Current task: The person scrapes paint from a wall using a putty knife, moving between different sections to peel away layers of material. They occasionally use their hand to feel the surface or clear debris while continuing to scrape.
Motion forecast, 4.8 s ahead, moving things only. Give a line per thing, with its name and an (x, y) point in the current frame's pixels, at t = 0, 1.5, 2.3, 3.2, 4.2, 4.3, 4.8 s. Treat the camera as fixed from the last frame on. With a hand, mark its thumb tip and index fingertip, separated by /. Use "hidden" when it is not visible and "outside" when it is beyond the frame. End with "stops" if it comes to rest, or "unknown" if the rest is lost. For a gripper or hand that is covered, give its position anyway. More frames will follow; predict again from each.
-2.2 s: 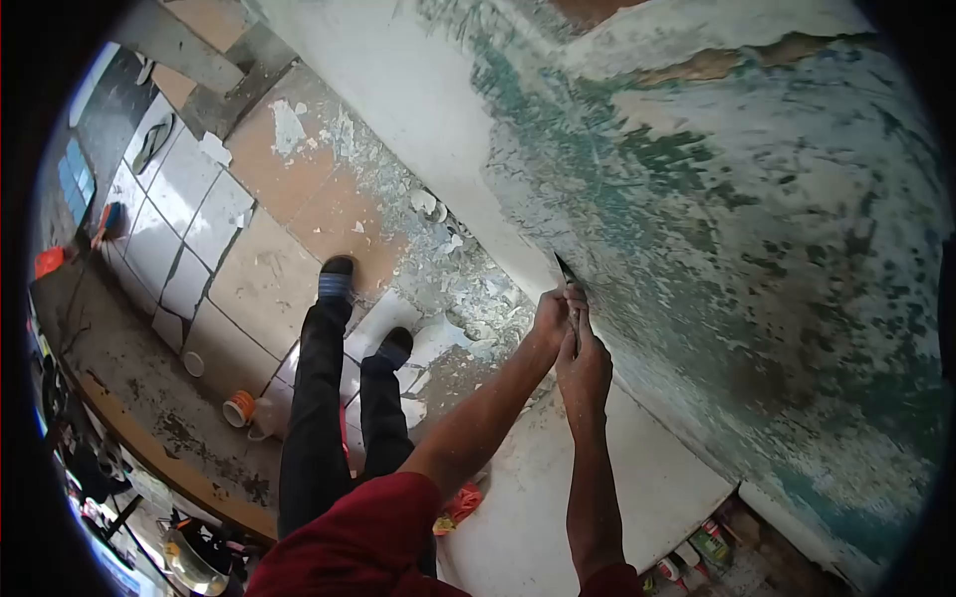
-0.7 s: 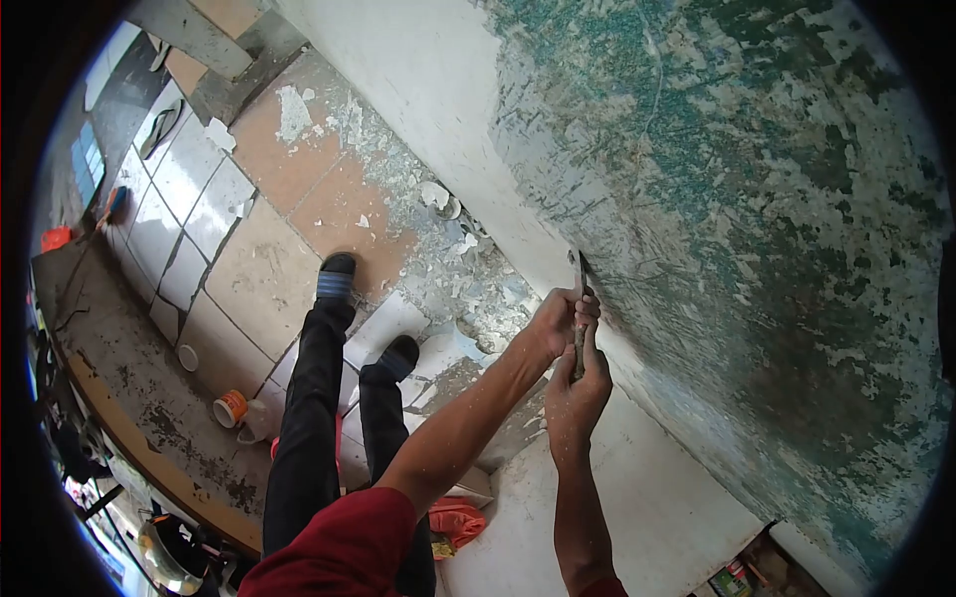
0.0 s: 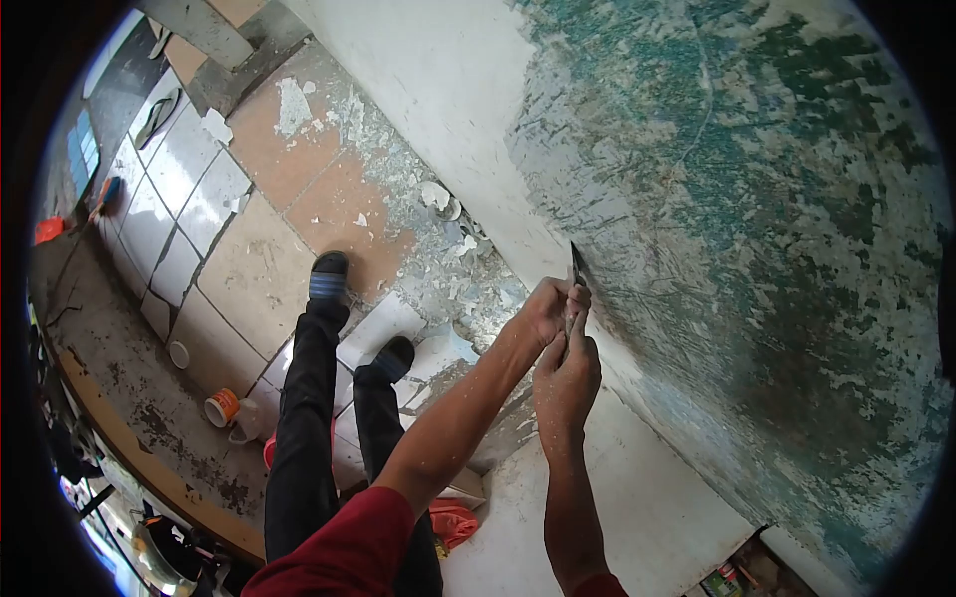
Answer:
metal putty knife: (575, 290) (583, 311) (568, 310) (562, 288) (556, 289) (574, 312) (563, 288)
left hand: (578, 290)/(571, 288) (588, 310)/(582, 312) (569, 303)/(575, 303) (569, 287)/(569, 291) (558, 287)/(563, 294) (576, 298)/(581, 306) (567, 274)/(565, 286)
right hand: (560, 341)/(583, 310) (571, 354)/(590, 322) (566, 340)/(579, 310) (564, 329)/(573, 301) (548, 330)/(562, 297) (569, 346)/(588, 309) (560, 325)/(576, 296)

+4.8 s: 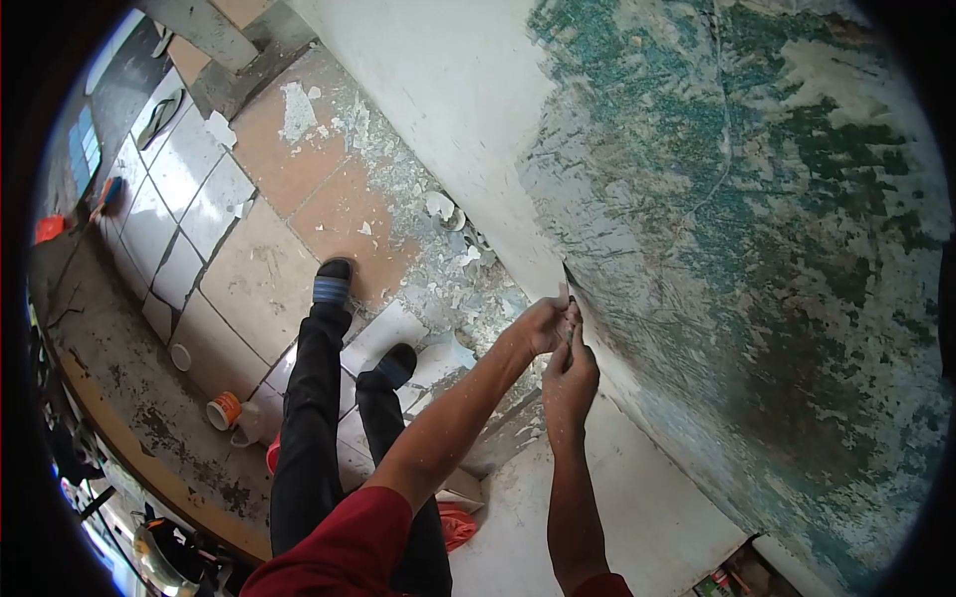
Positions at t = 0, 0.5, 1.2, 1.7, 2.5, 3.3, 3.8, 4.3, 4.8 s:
metal putty knife: (568, 309) (493, 308) (433, 542) hidden hidden hidden hidden hidden hidden
left hand: (572, 294)/(569, 306) (492, 289)/(503, 289) (420, 501)/(422, 487) unknown
right hand: (565, 346)/(580, 319) (498, 324)/(497, 332) (421, 584)/(447, 568) unknown

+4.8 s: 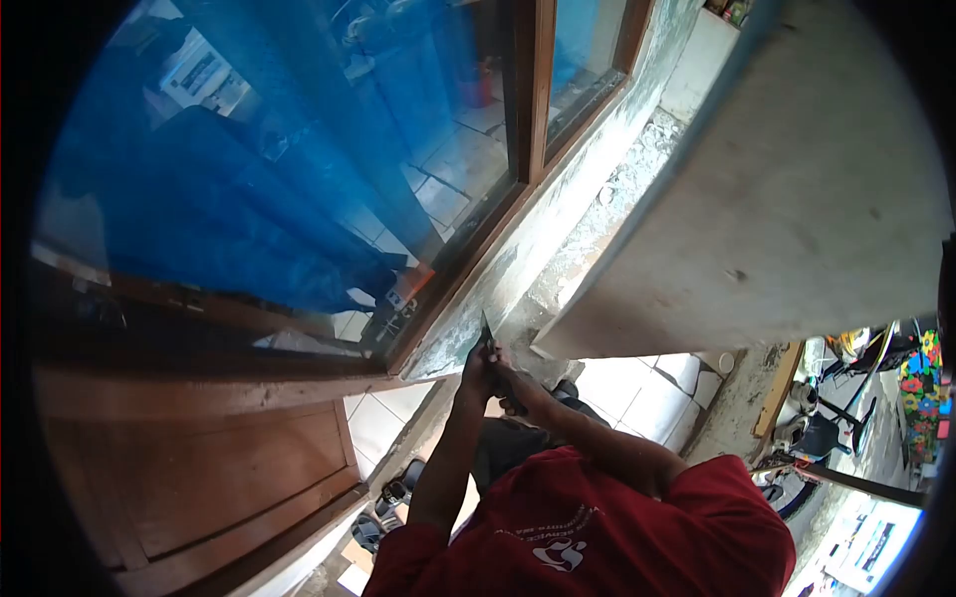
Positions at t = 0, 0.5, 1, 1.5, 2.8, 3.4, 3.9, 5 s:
metal putty knife: (490, 345) (476, 318) (481, 313) (476, 314) (488, 304) (496, 292) (495, 285) (612, 438)
left hand: (493, 344)/(495, 350) (478, 313)/(481, 324) (479, 308)/(482, 318) (477, 305)/(480, 315) (486, 297)/(491, 302) (495, 288)/(500, 292) (494, 279)/(491, 290) (599, 407)/(611, 413)
right hand: (501, 365)/(499, 389) (483, 336)/(477, 360) (488, 336)/(483, 360) (483, 334)/(477, 352) (493, 326)/(487, 343) (502, 315)/(499, 329) (500, 303)/(492, 307) (627, 458)/(611, 481)

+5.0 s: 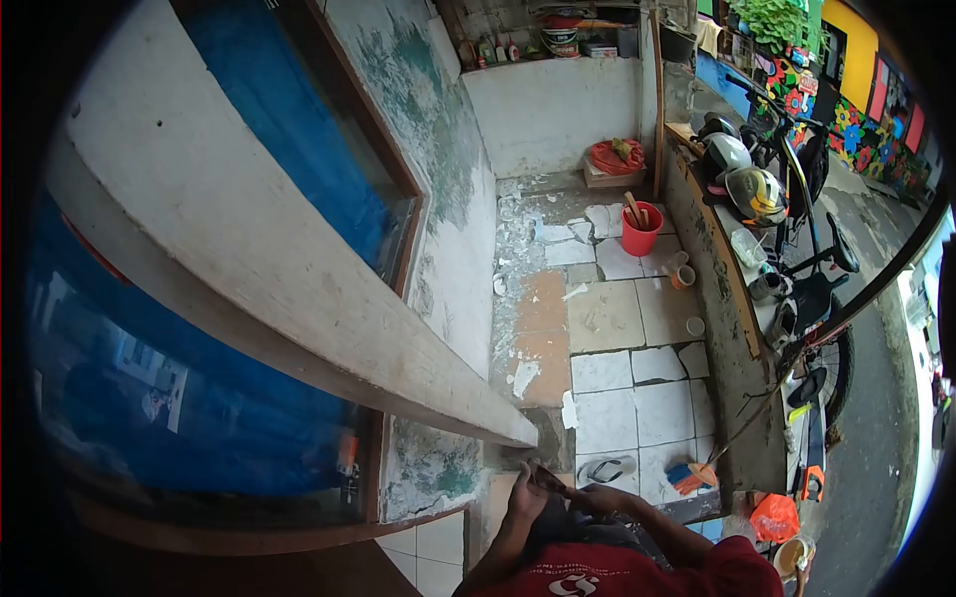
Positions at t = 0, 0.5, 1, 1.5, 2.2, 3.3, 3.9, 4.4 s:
metal putty knife: (548, 481) (542, 319) (474, 263) (447, 235) (427, 245) (431, 257) (431, 257) (426, 246)
left hand: (520, 465)/(535, 463) (540, 312)/(546, 313) (469, 270)/(481, 266) (444, 246)/(453, 246) (428, 251)/(430, 252) (430, 269)/(435, 269) (423, 261)/(432, 261) (423, 251)/(428, 251)
right hand: (569, 488)/(578, 513) (563, 337)/(560, 356) (490, 255)/(481, 263) (455, 224)/(453, 226) (431, 246)/(432, 251) (456, 261)/(438, 255) (455, 265)/(443, 261) (429, 240)/(433, 249)

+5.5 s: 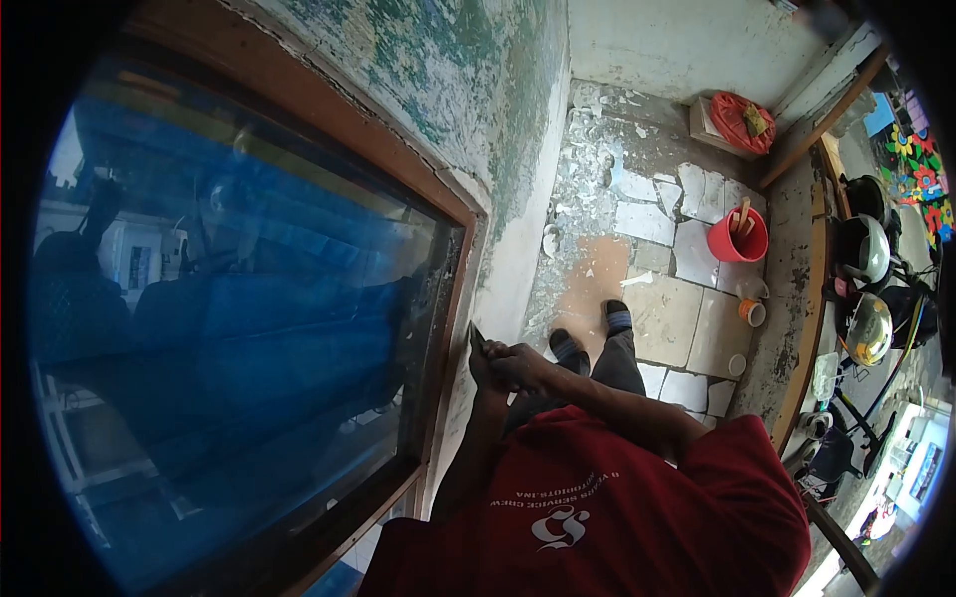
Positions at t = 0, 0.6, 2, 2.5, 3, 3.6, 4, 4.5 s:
left hand: (470, 333)/(483, 347) (479, 332)/(493, 319) (480, 333)/(485, 340) (481, 342)/(482, 352) (474, 345)/(478, 357) (478, 333)/(483, 345) (480, 335)/(481, 344) (486, 327)/(485, 335)
right hand: (488, 361)/(488, 363) (494, 355)/(487, 363) (494, 358)/(486, 359) (499, 369)/(492, 377) (496, 374)/(489, 381) (498, 361)/(490, 363) (499, 354)/(495, 366) (491, 339)/(499, 355)

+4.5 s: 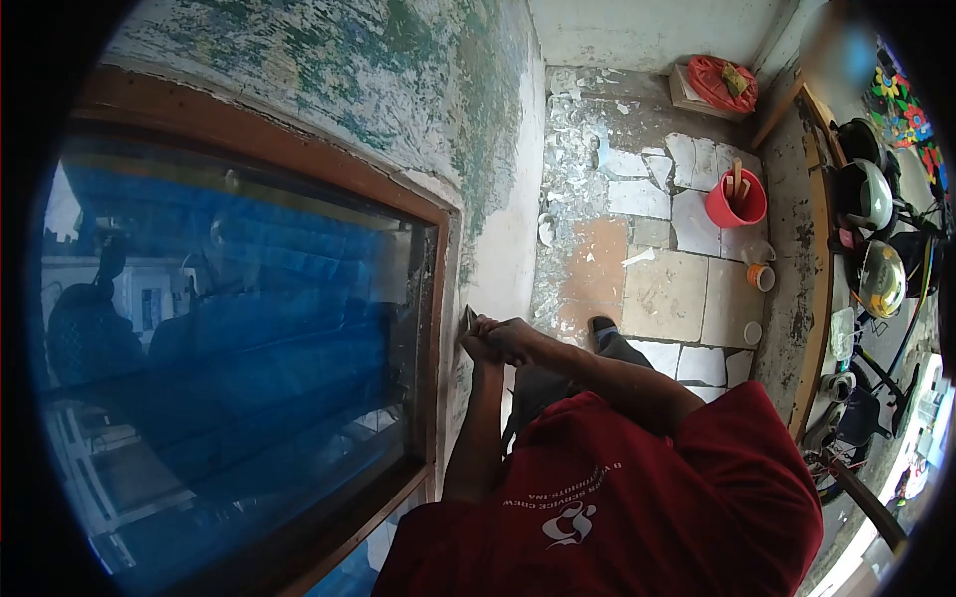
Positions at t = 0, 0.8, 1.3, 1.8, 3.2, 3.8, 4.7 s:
metal putty knife: (471, 324) (468, 326) (474, 315) (468, 315) (471, 298) stops
left hand: (478, 322)/(477, 329) (475, 323)/(474, 330) (481, 314)/(480, 324) (478, 311)/(477, 321) (475, 299)/(480, 314) (473, 301)/(477, 314) (476, 294)/(487, 308)
right hand: (475, 332)/(486, 348) (482, 331)/(490, 348) (494, 331)/(488, 340) (484, 321)/(492, 338) (483, 306)/(483, 321) (475, 302)/(490, 322) (487, 310)/(485, 310)

